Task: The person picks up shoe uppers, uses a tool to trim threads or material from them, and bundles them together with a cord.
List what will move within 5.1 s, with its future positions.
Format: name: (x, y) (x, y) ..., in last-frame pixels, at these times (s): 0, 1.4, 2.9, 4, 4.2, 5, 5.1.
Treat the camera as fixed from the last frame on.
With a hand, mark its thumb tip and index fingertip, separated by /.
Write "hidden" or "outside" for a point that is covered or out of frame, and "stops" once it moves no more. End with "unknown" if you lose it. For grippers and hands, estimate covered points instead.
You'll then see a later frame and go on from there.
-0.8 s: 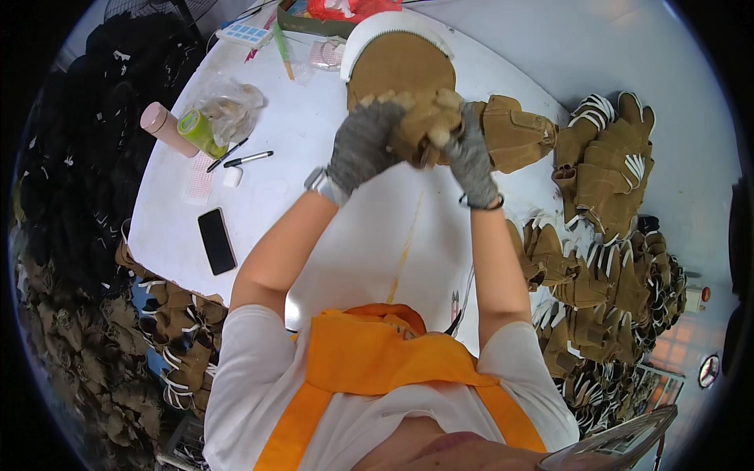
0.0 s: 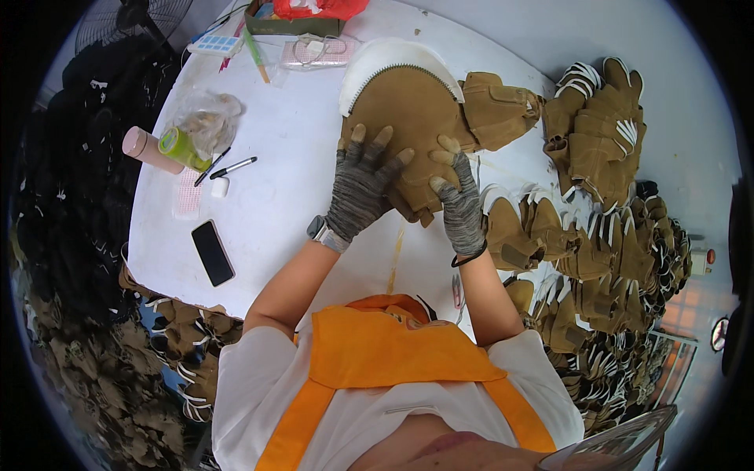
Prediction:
stack of brown shoe uppers with white toe caps: (403, 124) (382, 205) (387, 209) (406, 230) (404, 219) (422, 277) (422, 277)
single brown shoe upper with white toe cap: hidden hidden hidden (532, 262) (548, 274) (448, 303) (449, 299)
left hand: (406, 205)/(412, 157) (347, 174)/(353, 178) (356, 189)/(363, 192) (385, 222)/(378, 215) (384, 210)/(381, 210) (454, 345)/(456, 313) (453, 345)/(456, 315)
right hand: (436, 184)/(440, 152) (396, 278)/(405, 246) (429, 275)/(429, 266) (536, 312)/(528, 303) (548, 335)/(542, 320) (510, 350)/(536, 349) (501, 346)/(512, 349)

